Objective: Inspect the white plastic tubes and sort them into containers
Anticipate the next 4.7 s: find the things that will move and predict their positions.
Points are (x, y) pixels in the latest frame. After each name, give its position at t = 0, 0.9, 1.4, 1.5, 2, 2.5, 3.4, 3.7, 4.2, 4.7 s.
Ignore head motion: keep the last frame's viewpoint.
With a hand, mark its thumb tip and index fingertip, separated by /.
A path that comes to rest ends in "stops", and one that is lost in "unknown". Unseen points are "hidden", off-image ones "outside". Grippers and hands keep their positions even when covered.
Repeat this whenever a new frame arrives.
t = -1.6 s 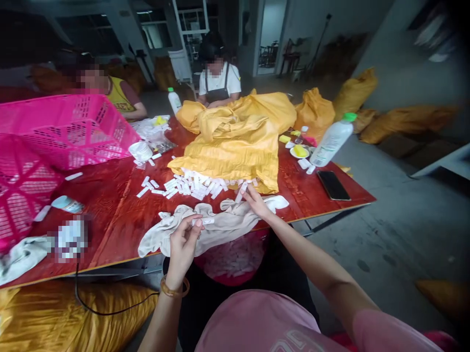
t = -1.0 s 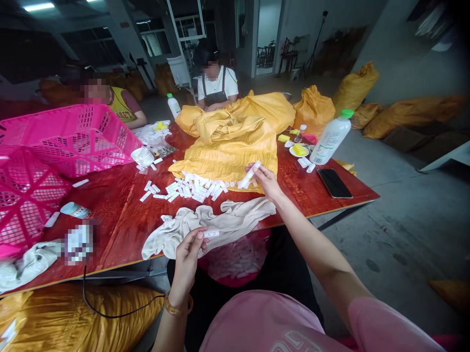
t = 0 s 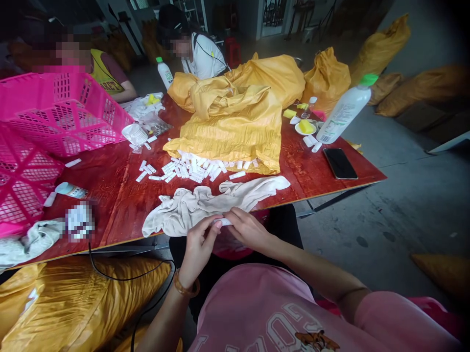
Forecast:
white plastic tube: (226, 222) (227, 225) (223, 224) (227, 234) (228, 234) (234, 251) hidden hidden hidden hidden
white plastic tube: (237, 175) (237, 175) (237, 175) (237, 175) (237, 175) (237, 175) (237, 175) (234, 176) (230, 213) (224, 230)
left hand: (220, 225)/(223, 217) (219, 219)/(220, 235) (218, 223)/(216, 238) (218, 228)/(217, 244) (222, 236)/(225, 241) (227, 248)/(229, 246) (192, 189)/(197, 185) (195, 183)/(196, 181) (208, 213)/(208, 206) (216, 225)/(219, 219)
right hand: (229, 223)/(223, 223) (228, 230)/(224, 230) (229, 231)/(224, 230) (226, 243)/(224, 243) (228, 242)/(227, 243) (232, 248)/(235, 247) unknown

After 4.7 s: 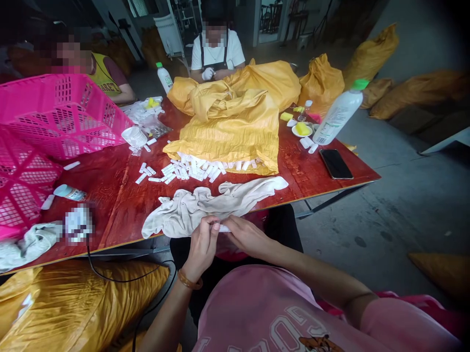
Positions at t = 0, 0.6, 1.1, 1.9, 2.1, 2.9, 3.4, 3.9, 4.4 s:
white plastic tube: hidden hidden hidden hidden hidden (216, 222) (215, 218) (220, 226) (225, 240)
left hand: (217, 224)/(219, 217) (213, 224)/(215, 236) (216, 225)/(224, 239) (193, 186)/(193, 183) (187, 190)/(189, 187) (203, 222)/(205, 216) (209, 214)/(209, 229) (215, 229)/(219, 231) (215, 239)/(219, 241)
right hand: (227, 230)/(222, 229) (227, 229)/(220, 224) (230, 231)/(223, 228) (217, 175)/(214, 177) (219, 176)/(216, 175) (219, 228)/(215, 226) (226, 219)/(216, 213) (222, 231)/(217, 230) (220, 233)/(223, 238)

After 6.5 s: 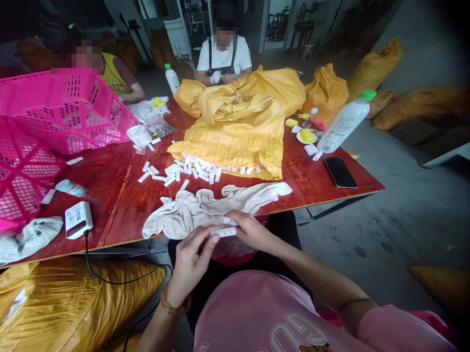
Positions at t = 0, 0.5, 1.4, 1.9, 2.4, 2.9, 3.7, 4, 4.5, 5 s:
white plastic tube: (230, 222) (223, 228) hidden hidden hidden hidden hidden hidden hidden hidden
white plastic insert: hidden hidden hidden (182, 188) (188, 207) hidden hidden hidden hidden hidden
white plastic tube: hidden hidden hidden hidden (226, 205) (225, 224) (220, 224) (224, 226) (224, 235) (231, 248)
left hand: (214, 236)/(219, 225) (216, 232)/(218, 222) (202, 209)/(205, 207) (187, 187)/(185, 183) (192, 208)/(191, 203) (216, 227)/(219, 217) (213, 226)/(215, 235) (216, 227)/(218, 238) (222, 240)/(225, 236) (222, 246)/(223, 246)

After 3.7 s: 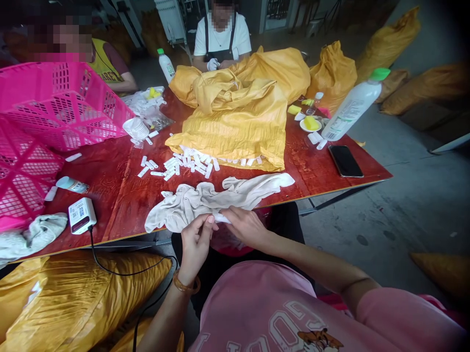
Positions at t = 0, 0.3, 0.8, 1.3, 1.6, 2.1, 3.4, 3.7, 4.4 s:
white plastic tube: (221, 218) (225, 220) (226, 228) (232, 241) (222, 232) hidden hidden hidden hidden
left hand: (213, 221)/(216, 229) (217, 221)/(219, 231) (223, 233)/(226, 230) (224, 239)/(224, 239) (218, 239)/(221, 234) (176, 166)/(174, 167) (211, 221)/(213, 209) (207, 224)/(209, 226) (227, 237)/(224, 233)
right hand: (227, 221)/(221, 217) (230, 224)/(226, 224) (227, 235)/(226, 236) (227, 236)/(230, 239) (223, 234)/(219, 239) (239, 228)/(234, 225) (220, 224)/(217, 223) (217, 235)/(214, 234) (224, 231)/(220, 229)

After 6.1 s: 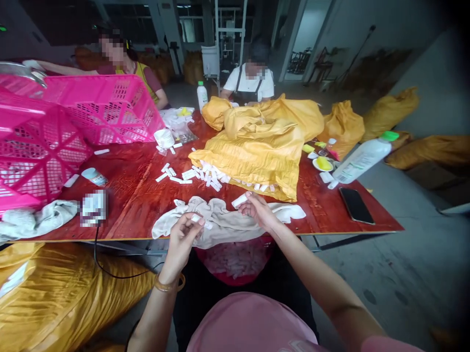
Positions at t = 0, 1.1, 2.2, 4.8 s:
white plastic insert: (203, 223) (223, 235) hidden hidden
white plastic tube: (240, 200) (238, 235) (235, 247) hidden
left hand: (202, 222)/(200, 219) (224, 240)/(229, 231) (229, 247)/(231, 257) (198, 153)/(200, 152)
right hand: (245, 193)/(243, 199) (238, 242)/(235, 243) (238, 261)/(235, 261) unknown

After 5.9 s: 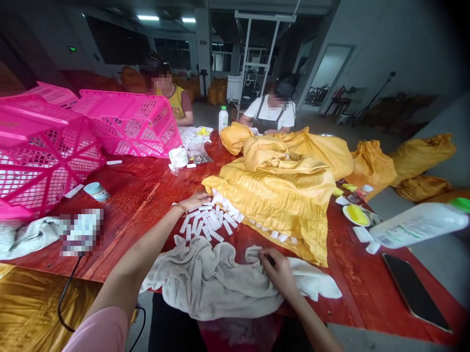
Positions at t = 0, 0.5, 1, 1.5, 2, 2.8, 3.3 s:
white plastic tube: hidden hidden hidden (271, 291) outside outside hidden
yellow woven sack: (281, 185) (288, 175) (285, 183) stops
left hand: (214, 199)/(212, 199) (196, 206)/(193, 197) (195, 218)/(198, 217) (215, 256)/(210, 246) outside outside (194, 241)/(189, 243)
right hand: (261, 257)/(259, 256) (266, 204)/(267, 189) (226, 209)/(228, 204) (268, 298)/(262, 292) outside outside (256, 248)/(251, 247)

